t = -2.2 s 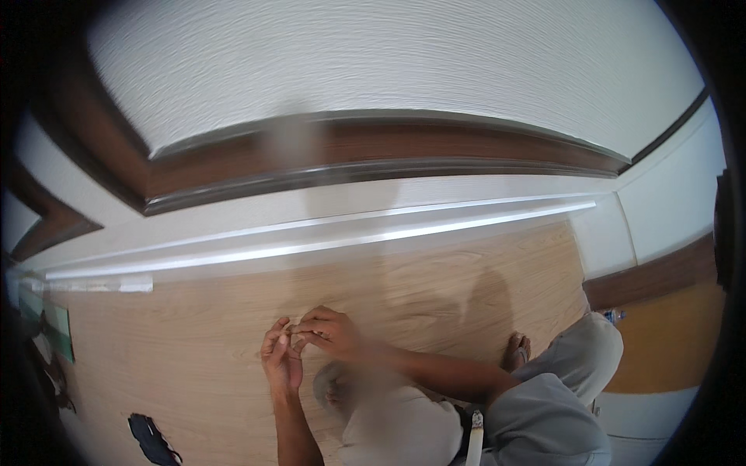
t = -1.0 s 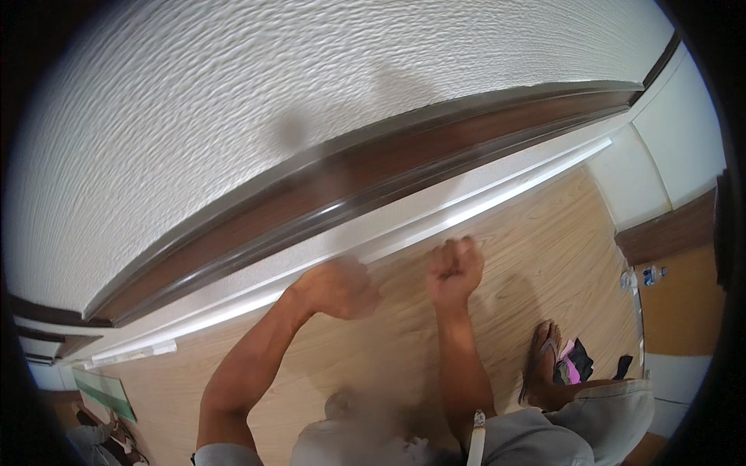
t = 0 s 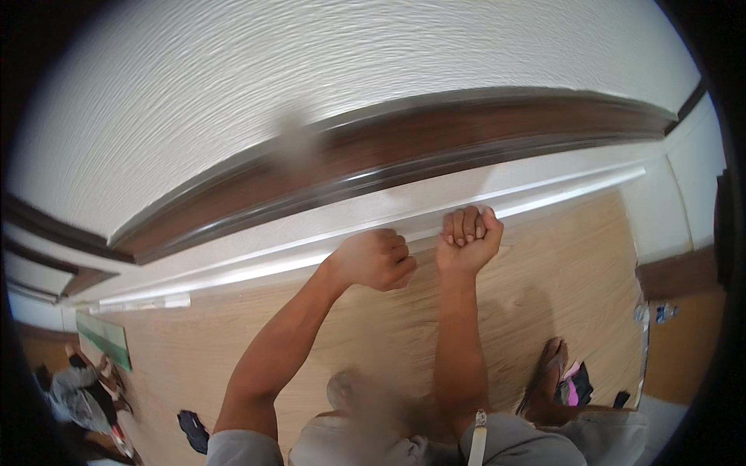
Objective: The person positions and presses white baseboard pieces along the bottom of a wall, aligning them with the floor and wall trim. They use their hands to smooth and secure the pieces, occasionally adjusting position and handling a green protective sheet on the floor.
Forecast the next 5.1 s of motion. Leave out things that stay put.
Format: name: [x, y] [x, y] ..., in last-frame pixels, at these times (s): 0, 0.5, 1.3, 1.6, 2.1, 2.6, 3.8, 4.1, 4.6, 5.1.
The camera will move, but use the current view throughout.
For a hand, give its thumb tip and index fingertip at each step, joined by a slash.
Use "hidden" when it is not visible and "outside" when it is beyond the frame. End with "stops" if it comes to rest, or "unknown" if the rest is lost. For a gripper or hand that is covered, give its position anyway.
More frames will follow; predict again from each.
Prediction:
left hand: [408, 269]/[395, 266] [394, 267]/[400, 256] [396, 246]/[399, 239] [396, 251]/[400, 244] [413, 277]/[409, 262] [431, 272]/[415, 264] [397, 293]/[382, 297] [291, 376]/[282, 374] [295, 407]/[278, 413] [302, 405]/[286, 411]
right hand: [485, 216]/[479, 238] [514, 201]/[534, 192] [517, 203]/[536, 200] [526, 209]/[543, 203] [524, 189]/[542, 187] [547, 218]/[561, 210] [511, 232]/[503, 230] [409, 256]/[410, 267] [325, 309]/[329, 301] [306, 322]/[301, 320]

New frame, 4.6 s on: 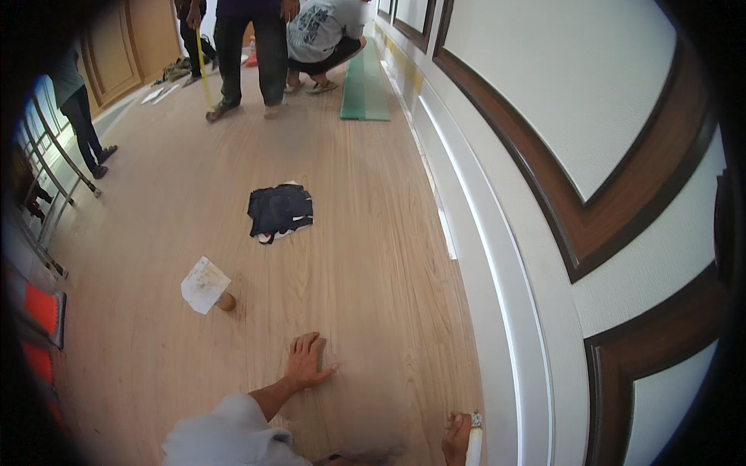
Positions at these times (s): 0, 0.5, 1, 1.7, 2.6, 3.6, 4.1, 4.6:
left hand: [336, 369]/[322, 340] [337, 374]/[322, 347] [335, 371]/[321, 345] [330, 368]/[319, 344] [329, 370]/[319, 346] [323, 366]/[315, 342] [320, 360]/[311, 334] [326, 357]/[326, 332]
right hand: [451, 418]/[451, 414] [442, 403]/[441, 396] [415, 399]/[416, 392] [502, 378]/[503, 380] [483, 275]/[481, 275] [480, 341]/[484, 342] [484, 368]/[487, 370] [494, 423]/[496, 432]

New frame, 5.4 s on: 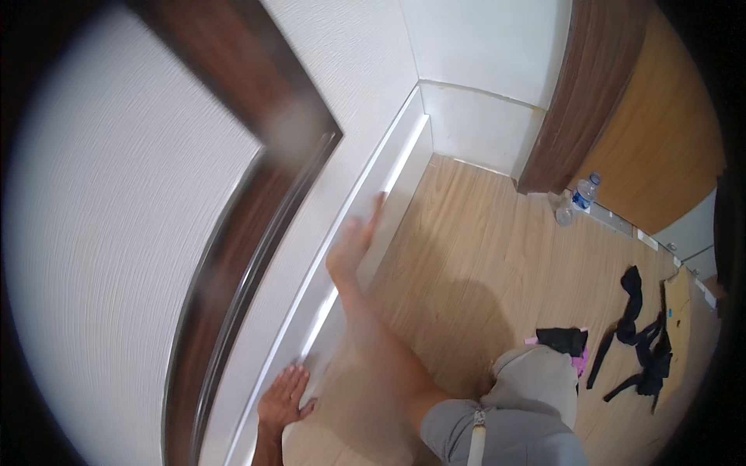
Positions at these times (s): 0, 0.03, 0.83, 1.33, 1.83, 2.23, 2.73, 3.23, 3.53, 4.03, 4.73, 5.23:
left hand: [316, 399]/[306, 372] [315, 399]/[305, 372] [308, 397]/[294, 372] [294, 404]/[272, 389] outside outside unknown
right hand: [366, 221]/[388, 202] [361, 220]/[383, 199] [411, 134]/[428, 129] [343, 161]/[353, 143] [307, 219]/[308, 199] [265, 398]/[259, 385] outside outside unknown

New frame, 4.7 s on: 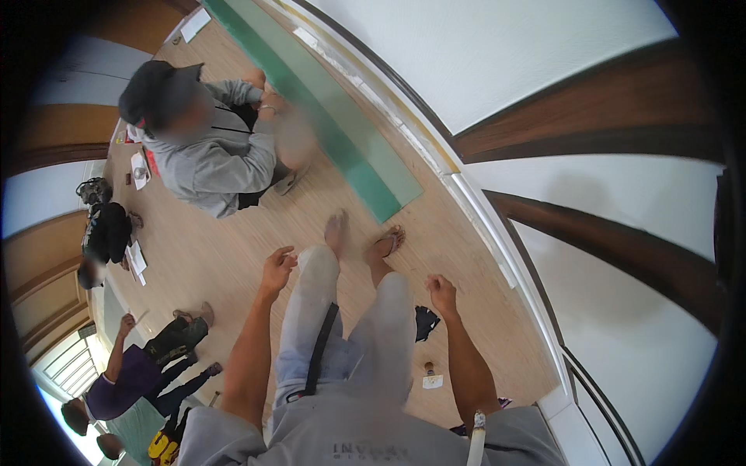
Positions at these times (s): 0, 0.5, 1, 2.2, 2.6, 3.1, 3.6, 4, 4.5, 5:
long two-tone green board: [315, 105] [315, 105] [315, 105] [333, 128] [335, 119] stops
left hand: [293, 254]/[292, 248] [333, 175]/[325, 163] unknown
right hand: [431, 282]/[431, 279] [415, 230]/[417, 225] [405, 224]/[409, 217] [400, 221]/[411, 213] [380, 227]/[383, 207] [379, 224]/[388, 207] [382, 224]/[386, 208] [381, 222]/[384, 207] [369, 189]/[374, 174] [362, 186]/[363, 171]

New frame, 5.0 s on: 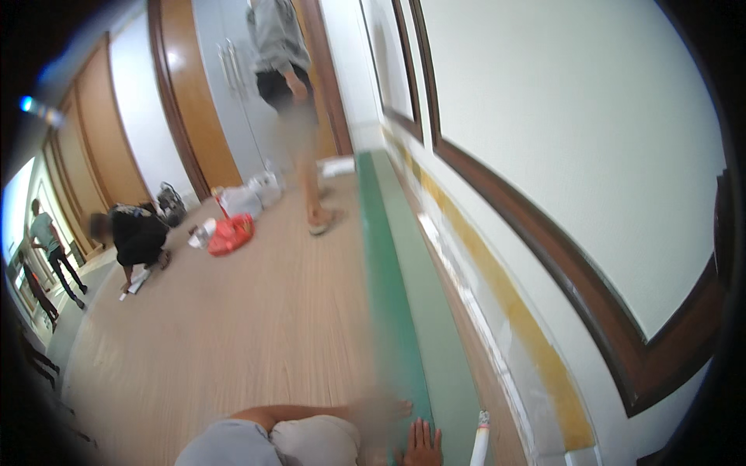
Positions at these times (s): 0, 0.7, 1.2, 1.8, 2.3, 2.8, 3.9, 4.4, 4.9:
left hand: [391, 429]/[410, 410] [363, 314]/[368, 293] [405, 269]/[405, 251] [361, 281]/[362, 269] [338, 236]/[332, 229] [338, 241]/[333, 236] [313, 205]/[313, 211] [296, 192]/[296, 199] [297, 170]/[294, 176]
right hand: [402, 441]/[416, 422] [401, 407]/[409, 388] [407, 396]/[412, 379] [376, 303]/[394, 287] [380, 253]/[394, 240] [369, 249]/[368, 233] unknown

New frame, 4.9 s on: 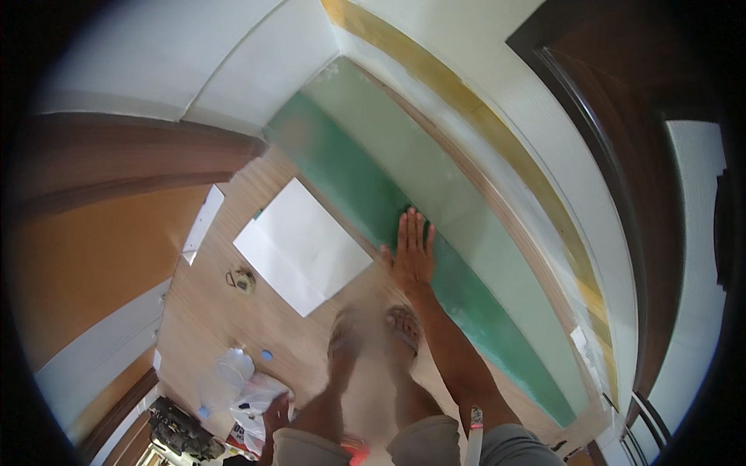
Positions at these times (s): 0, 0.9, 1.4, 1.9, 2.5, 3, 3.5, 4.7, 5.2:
long two-tone green board: [437, 216] [437, 216] [437, 216] [437, 216] [437, 216] [437, 216] [437, 216] [437, 216] [481, 275]
left hand: [288, 395]/[288, 390] [332, 126]/[305, 101] [396, 246]/[397, 204] [389, 233]/[393, 192] [385, 262]/[400, 227] [379, 272]/[397, 239] [381, 275]/[395, 248] [325, 188]/[332, 186] [320, 178]/[326, 173]
right hand: [385, 243]/[408, 215] [359, 245]/[362, 211] [432, 252]/[452, 227] [400, 267]/[423, 239] [395, 284]/[408, 254] [422, 276]/[446, 253] [602, 311]/[601, 316] [484, 342]/[479, 341] [482, 338]/[475, 335]

